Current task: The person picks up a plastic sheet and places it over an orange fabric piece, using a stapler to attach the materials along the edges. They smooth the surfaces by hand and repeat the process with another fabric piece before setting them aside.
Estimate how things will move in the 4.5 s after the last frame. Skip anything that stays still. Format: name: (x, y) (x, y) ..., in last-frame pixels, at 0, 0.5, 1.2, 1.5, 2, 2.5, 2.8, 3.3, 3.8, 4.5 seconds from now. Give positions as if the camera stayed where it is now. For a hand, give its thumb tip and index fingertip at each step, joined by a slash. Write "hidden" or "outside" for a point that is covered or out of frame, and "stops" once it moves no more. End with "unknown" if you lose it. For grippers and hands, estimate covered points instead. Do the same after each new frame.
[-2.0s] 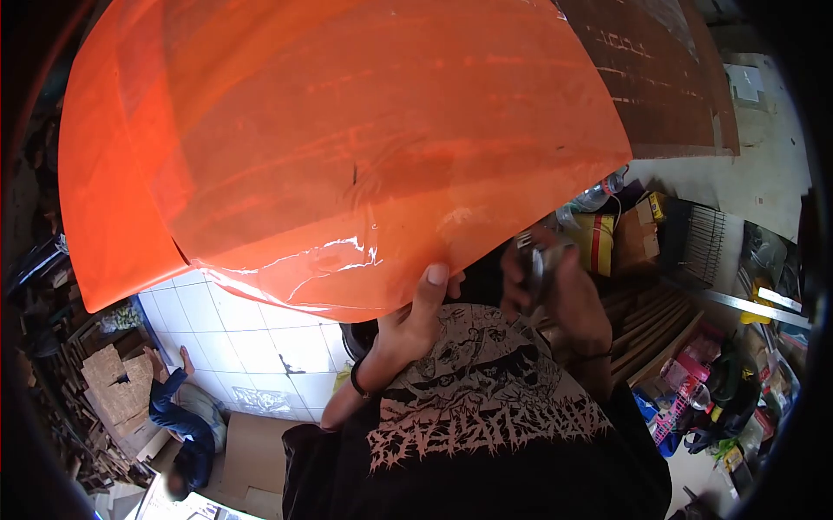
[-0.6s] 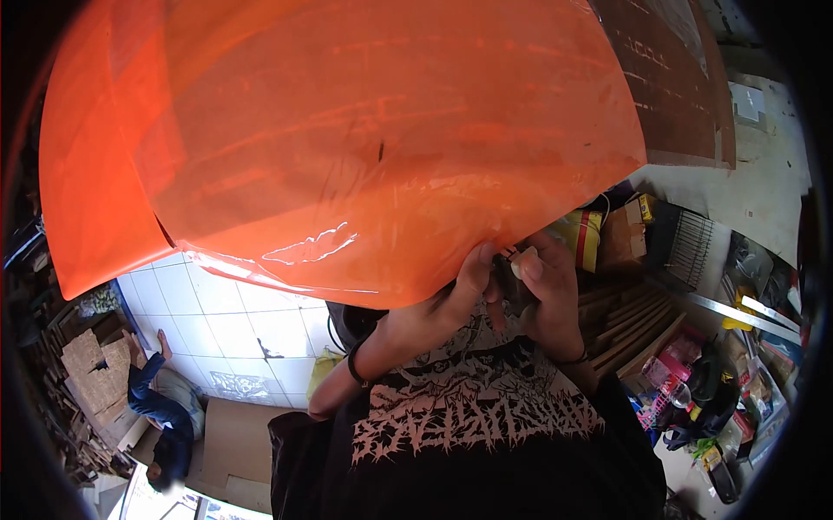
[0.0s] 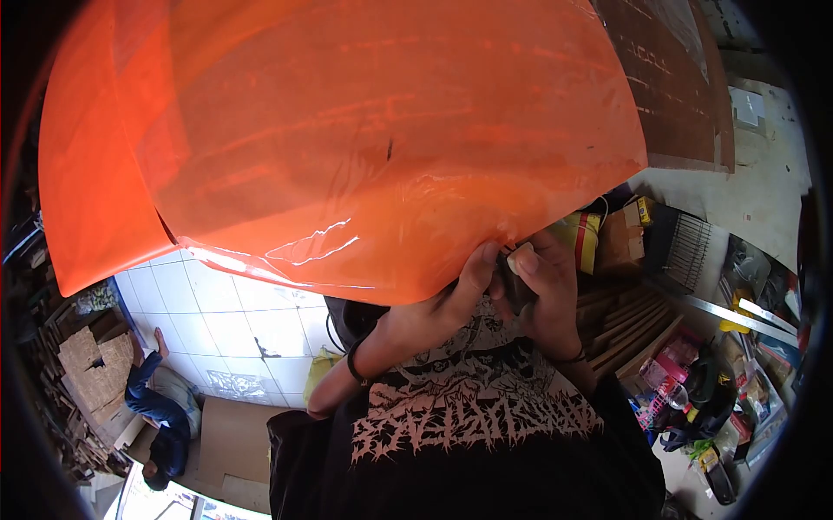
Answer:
orange fabric sheet with clear plastic layer: (397, 94) (398, 92) (426, 91) (488, 11) (629, 17) outside outside outside outside (461, 1)
small metal stapler: (514, 276) (509, 278) (660, 67) (708, 48) (640, 284) (612, 214) (613, 211) (583, 228) (499, 262) (568, 230)
left hand: (488, 250)/(503, 238) (477, 245)/(498, 235) (453, 273)/(460, 272) (540, 243)/(535, 221) outside/(512, 17) (235, 31)/(222, 19) (283, 252)/(271, 212) (417, 239)/(442, 251) (377, 237)/(406, 257) (442, 216)/(449, 232)
right hand: (516, 251)/(493, 230) (507, 246)/(486, 223) (625, 69)/(625, 60) (676, 31)/(683, 19) (630, 236)/(643, 239) (568, 188)/(596, 182) (566, 186)/(589, 183) (543, 207)/(551, 198) (499, 254)/(470, 218) (536, 223)/(534, 192)

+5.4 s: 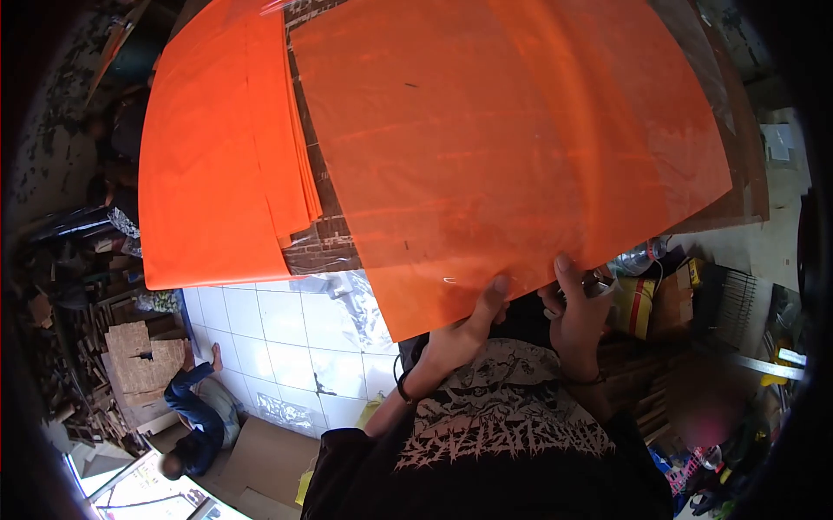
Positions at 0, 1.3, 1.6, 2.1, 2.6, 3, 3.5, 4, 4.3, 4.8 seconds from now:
orange fabric sheet with clear plastic layer: (501, 110) (502, 130) (498, 132) (481, 132) (481, 129) (478, 121) (478, 117) (477, 120) (482, 111) (501, 106)
small metal stapler: (594, 282) (525, 331) (504, 333) (508, 328) (504, 330) (504, 327) (503, 327) (503, 327) (510, 324) (496, 335)
left hand: (500, 276)/(501, 284) (474, 297)/(476, 294) (477, 295)/(484, 293) (482, 298)/(492, 287) (486, 302)/(489, 289) (482, 297)/(493, 292) (478, 293)/(493, 294) (480, 294)/(493, 293) (511, 312)/(509, 294) (490, 296)/(497, 281)
right hand: (561, 256)/(566, 252) (542, 315)/(506, 296) (517, 313)/(491, 297) (515, 304)/(492, 294) (515, 307)/(492, 294) (510, 302)/(492, 294) (508, 300)/(492, 292) (505, 302)/(491, 291) (506, 305)/(500, 292) (490, 304)/(485, 286)

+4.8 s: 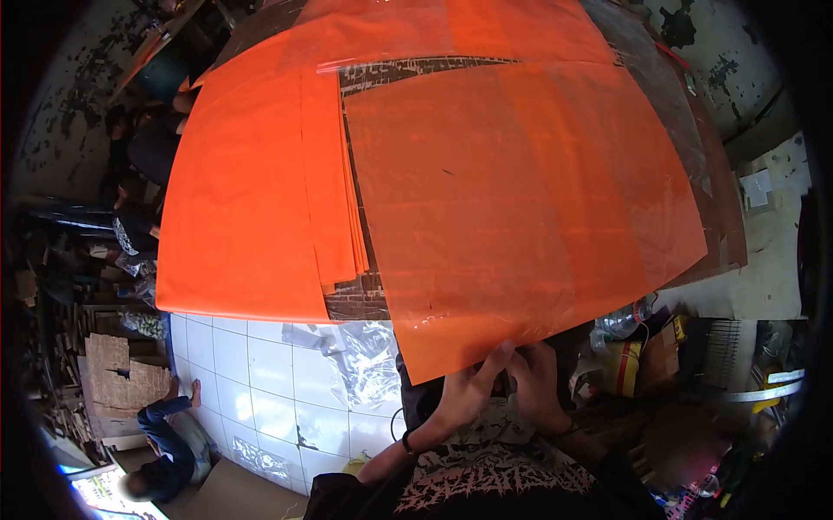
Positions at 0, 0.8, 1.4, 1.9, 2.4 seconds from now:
orange fabric sheet with clear plastic layer: (521, 192) (553, 209) (590, 175) (558, 165) outside
small metal stapler: (508, 380) (614, 389) (668, 295) (686, 300) hidden
left hand: (505, 345)/(509, 335) (482, 344)/(495, 346) (530, 295)/(520, 307) (237, 311)/(231, 250) unknown
right hand: (503, 354)/(498, 339) (609, 419)/(608, 386) (663, 303)/(665, 275) (681, 294)/(686, 281) unknown

